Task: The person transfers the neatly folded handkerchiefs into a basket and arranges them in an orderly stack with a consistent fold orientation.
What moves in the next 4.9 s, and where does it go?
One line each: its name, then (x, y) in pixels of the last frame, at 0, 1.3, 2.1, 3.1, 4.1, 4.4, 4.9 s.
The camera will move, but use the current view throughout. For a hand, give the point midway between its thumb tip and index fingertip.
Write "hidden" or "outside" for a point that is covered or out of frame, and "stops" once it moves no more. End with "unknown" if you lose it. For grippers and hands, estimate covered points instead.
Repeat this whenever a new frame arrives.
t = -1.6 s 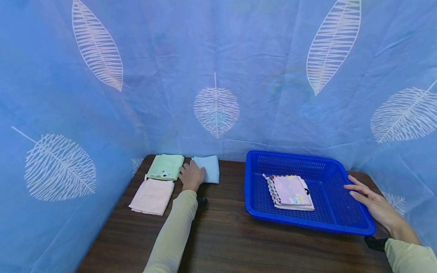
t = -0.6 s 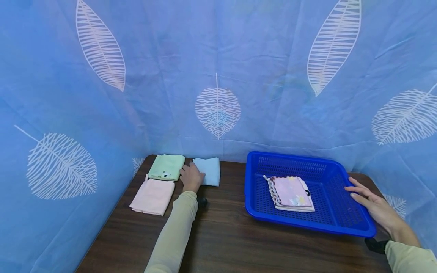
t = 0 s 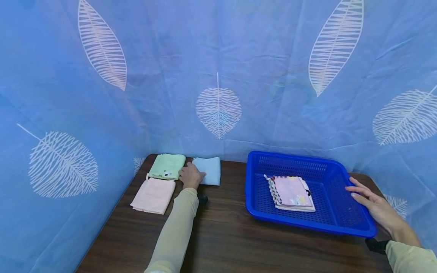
light blue folded handkerchief: (209, 171) (209, 171) (207, 170) (204, 161) (210, 155) (213, 153) (220, 152)
left hand: (203, 171) (206, 172) (205, 170) (203, 157) (209, 151) (212, 149) (219, 147)

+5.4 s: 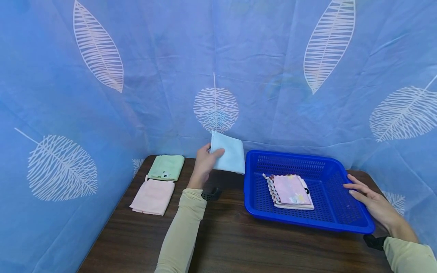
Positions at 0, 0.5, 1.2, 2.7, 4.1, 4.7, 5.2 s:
light blue folded handkerchief: (228, 152) (236, 151) (253, 152) (280, 158) (291, 167) (295, 171) (296, 174)
left hand: (227, 147) (235, 145) (251, 146) (278, 147) (290, 156) (295, 159) (295, 163)

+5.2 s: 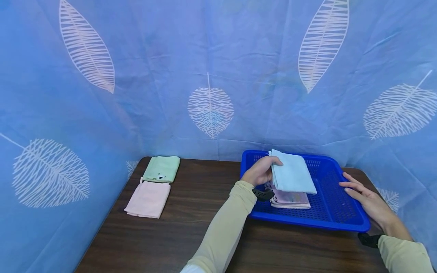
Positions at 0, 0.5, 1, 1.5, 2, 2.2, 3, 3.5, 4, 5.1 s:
light blue folded handkerchief: (292, 173) (288, 174) (292, 179) (290, 182) (289, 183) stops
left hand: (290, 163) (288, 165) (288, 171) (286, 172) (281, 176) (278, 176) (275, 168) (280, 163) (284, 161) (280, 150)

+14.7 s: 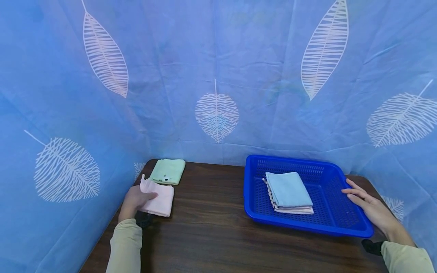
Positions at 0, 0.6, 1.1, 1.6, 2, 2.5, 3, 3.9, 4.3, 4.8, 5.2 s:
pale pink folded handkerchief: (157, 198) (159, 186) (165, 178) (166, 174) (169, 172) (178, 170) (189, 169) (218, 164) (229, 165) (240, 167) (247, 169)
left hand: (155, 193) (158, 181) (163, 172) (164, 168) (165, 165) (174, 163) (186, 162) (215, 155) (226, 156) (238, 158) (245, 161)

